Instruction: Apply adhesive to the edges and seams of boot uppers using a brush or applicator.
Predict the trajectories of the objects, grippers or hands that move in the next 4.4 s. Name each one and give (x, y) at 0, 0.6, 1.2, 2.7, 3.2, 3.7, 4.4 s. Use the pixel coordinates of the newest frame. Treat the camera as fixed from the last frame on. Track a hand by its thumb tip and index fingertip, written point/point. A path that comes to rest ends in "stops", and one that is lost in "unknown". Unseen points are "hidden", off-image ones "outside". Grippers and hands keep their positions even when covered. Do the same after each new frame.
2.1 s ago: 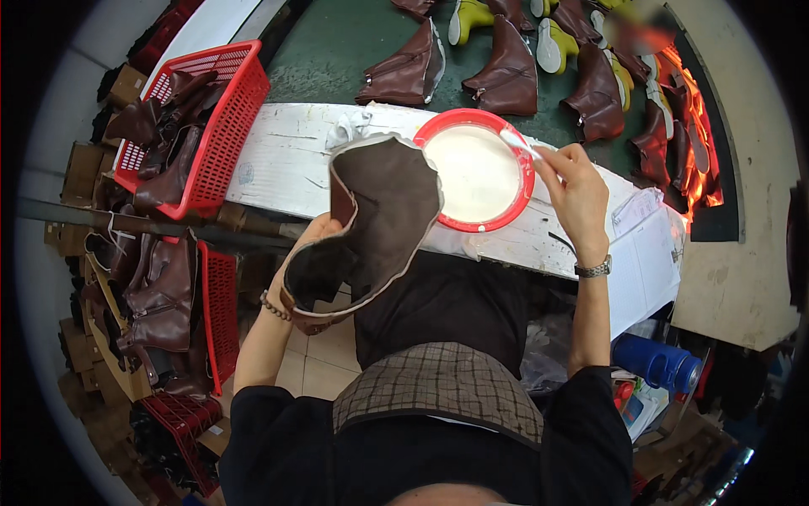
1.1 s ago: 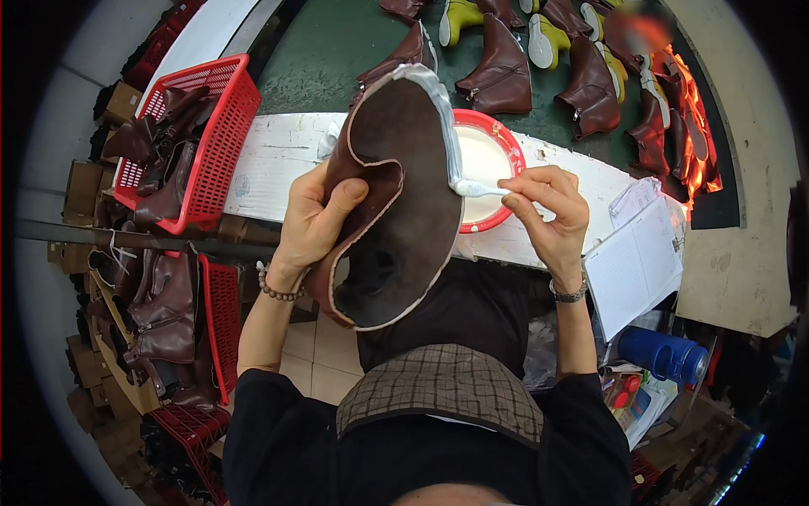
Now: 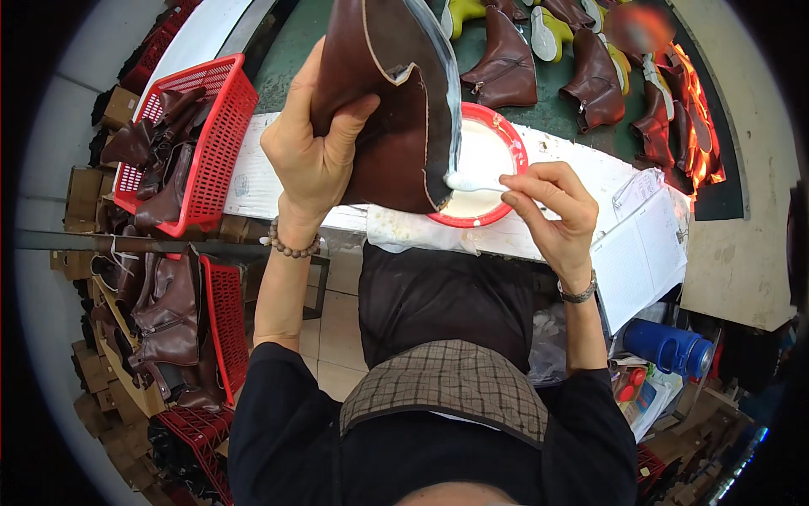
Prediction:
white and purple toothbrush: (483, 185) (503, 173) (479, 153) (508, 147) (565, 137) (566, 149) (560, 142)
brown leather boot upper: (389, 108) (345, 159) (369, 207) (366, 193) (335, 106) (318, 49) (323, 58)
left hand: (380, 102)/(333, 40) (332, 100)/(334, 73) (339, 207)/(350, 221) (332, 155)/(356, 154) (310, 75)/(301, 64) (308, 32)/(306, 22) (170, 123)/(174, 111)
right hand: (508, 197)/(509, 177) (526, 171)/(524, 168) (506, 162)/(505, 148) (529, 157)/(530, 139) (560, 144)/(552, 141) (563, 160)/(557, 159) (558, 154)/(554, 151)

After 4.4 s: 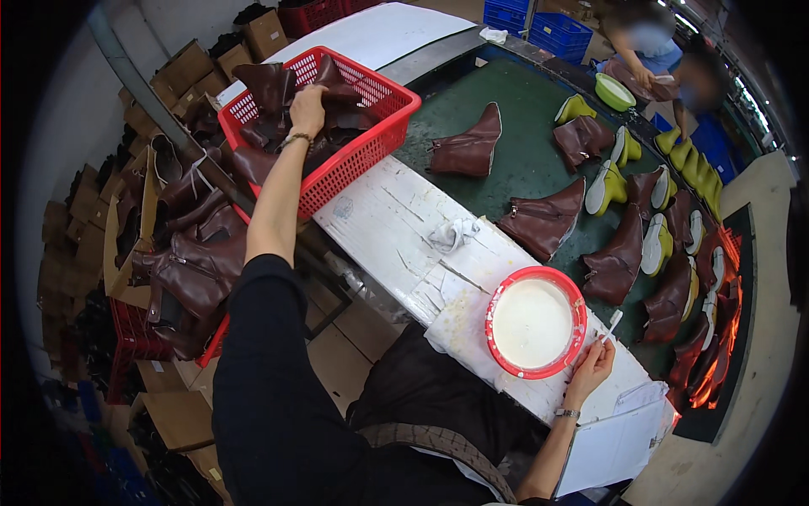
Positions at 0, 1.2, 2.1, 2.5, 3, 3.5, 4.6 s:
white and purple toothbrush: (608, 333) (612, 332) (609, 332) (606, 330) (611, 331) (583, 344) (551, 328)
brown leather boot upper: (339, 91) (339, 91) (345, 85) (333, 73) (333, 70) (403, 223) (470, 333)
left hand: (317, 96)/(326, 88) (313, 164)/(313, 138) (361, 130)/(373, 118) (321, 70)/(322, 65) (276, 66)/(297, 42) (388, 205)/(383, 178) (476, 317)/(484, 300)
right hand: (601, 341)/(599, 337) (601, 343)/(605, 335) (599, 343)/(600, 335) (597, 343)/(597, 336) (601, 346)/(600, 338) (590, 359)/(593, 350) (562, 343)/(569, 331)

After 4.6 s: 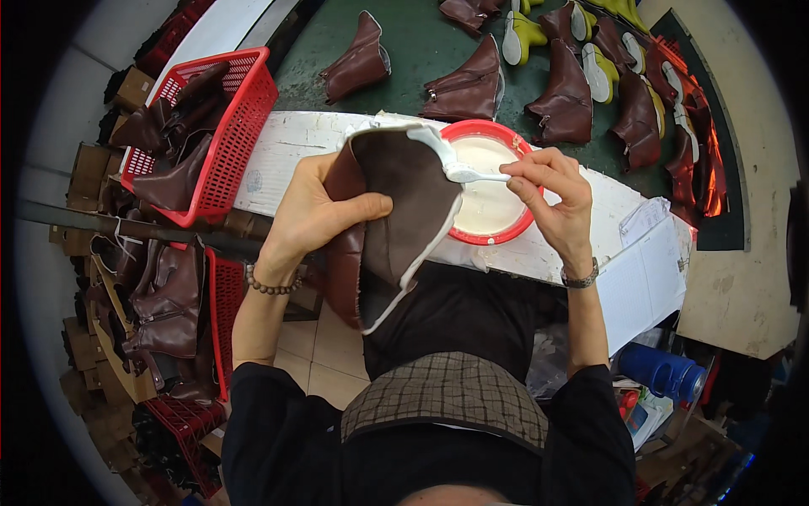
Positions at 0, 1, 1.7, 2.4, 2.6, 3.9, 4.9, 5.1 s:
white and purple toothbrush: (487, 177) (544, 132) (544, 145) (505, 194) (497, 208) (504, 185) (532, 180) (576, 150)
brown leather boot upper: (389, 221) (429, 142) (466, 175) (443, 122) (430, 116) (422, 244) (395, 204) (382, 62)
left hand: (388, 203)/(391, 182) (423, 220)/(377, 138) (415, 254)/(421, 171) (411, 195)/(394, 94) (408, 176)/(366, 88) (351, 307)/(377, 217) (335, 270)/(392, 206) (348, 100)/(387, 89)
right hand: (510, 188)/(508, 170) (491, 144)/(493, 141) (559, 167)/(563, 153) (531, 203)/(537, 183) (522, 223)/(524, 204) (533, 192)/(535, 177) (540, 190)/(541, 182) (578, 169)/(571, 165)

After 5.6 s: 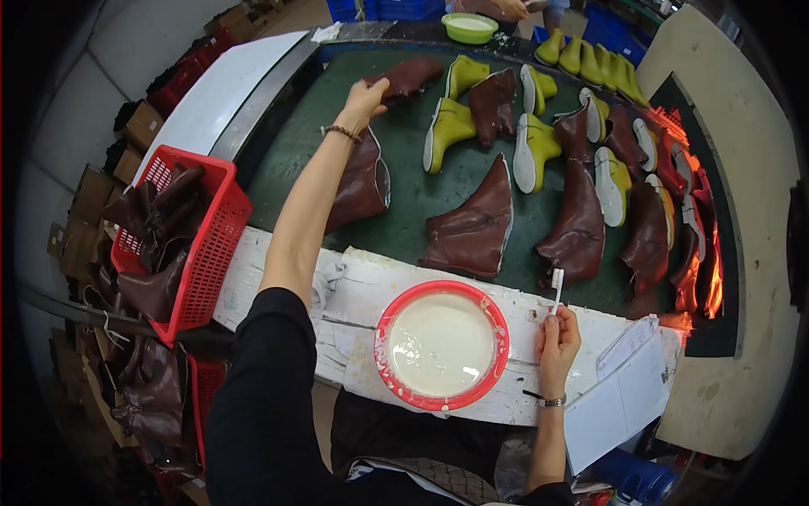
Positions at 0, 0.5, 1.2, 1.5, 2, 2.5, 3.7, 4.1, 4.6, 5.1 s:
white and purple toothbrush: (556, 293) (564, 287) (561, 278) (550, 308) (488, 357) (474, 358) (379, 364) (491, 346) (516, 305) (495, 352)
brown leather boot upper: (407, 78) (393, 111) stops
brown leather boot upper: (181, 200) (181, 200) (200, 224) (296, 287) (293, 299) (338, 384) (363, 262) (366, 286) (419, 350) (397, 296)
left hand: (388, 80)/(380, 85) (368, 126)/(342, 99) (172, 270)/(159, 248) (289, 352)/(278, 313) (314, 283)/(258, 246) (337, 380)/(347, 358) (364, 367)/(314, 265) (343, 361)/(298, 310) (370, 416)/(353, 365) (369, 375)/(316, 336)
right hand: (553, 315)/(551, 311) (559, 309)/(556, 303) (560, 301)/(556, 295) (560, 328)/(560, 319) (508, 365)/(511, 358) (498, 367)/(496, 357) (356, 390)/(360, 378) (507, 352)/(510, 338) (536, 327)/(537, 311) (512, 372)/(517, 360)

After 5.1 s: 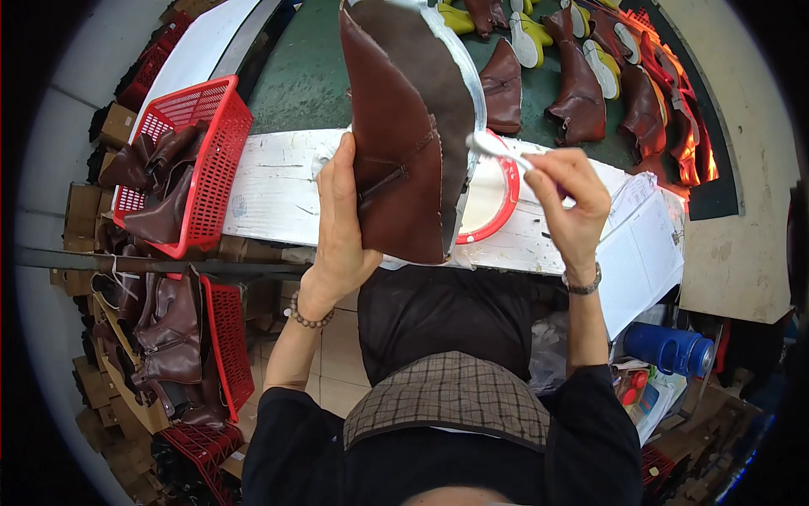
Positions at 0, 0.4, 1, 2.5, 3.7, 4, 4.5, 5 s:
white and purple toothbrush: (508, 154) (475, 203) (494, 185) (431, 199) (541, 144) stops
brown leather boot upper: (407, 133) (379, 117) (359, 187) (440, 272) (335, 87) (359, 70) (308, 77) (325, 90)
left hand: (391, 210)/(340, 138) (390, 173)/(306, 113) (316, 237)/(319, 227) (375, 300)/(384, 291) (382, 72)/(380, 29) (327, 111)/(335, 74) (290, 110)/(283, 84) (334, 83)/(320, 54)
right hand: (529, 175)/(530, 158) (503, 214)/(503, 194) (520, 186)/(520, 177) (465, 195)/(457, 177) (541, 166)/(539, 162) stops

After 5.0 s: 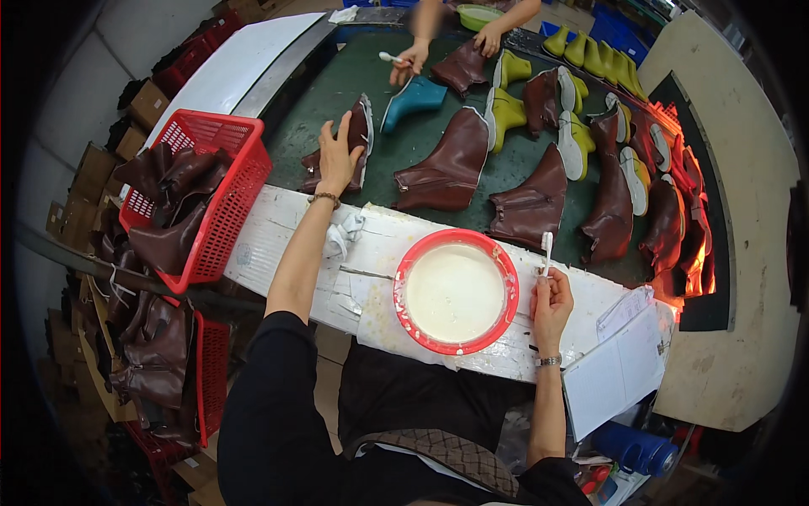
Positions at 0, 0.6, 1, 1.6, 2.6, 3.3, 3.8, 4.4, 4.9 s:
white and purple toothbrush: (546, 256) (537, 250) (538, 250) (537, 253) (551, 248) (552, 247) (551, 250) (524, 281) (511, 302)
brown leather boot upper: (449, 167) (449, 167) (449, 167) (456, 170) (470, 165) stops
brown leather boot upper: (198, 172) (198, 172) (198, 172) (198, 172) (198, 172) (198, 172) (188, 169) (286, 251) (292, 245)
left hand: (357, 145)/(349, 112) (327, 150)/(349, 138) (341, 250)/(339, 229) (481, 151)/(462, 109) (307, 232)/(292, 214) (182, 201)/(175, 188) (173, 180)/(161, 170) (257, 285)/(235, 263) (293, 242)/(277, 206)
right hand: (541, 278)/(542, 272) (531, 275)/(532, 267) (531, 273)/(535, 264) (531, 277)/(535, 268) (545, 271)/(547, 264) (547, 271)/(548, 265) (546, 271)/(547, 265) (537, 292)/(535, 282) (531, 319)/(533, 309)

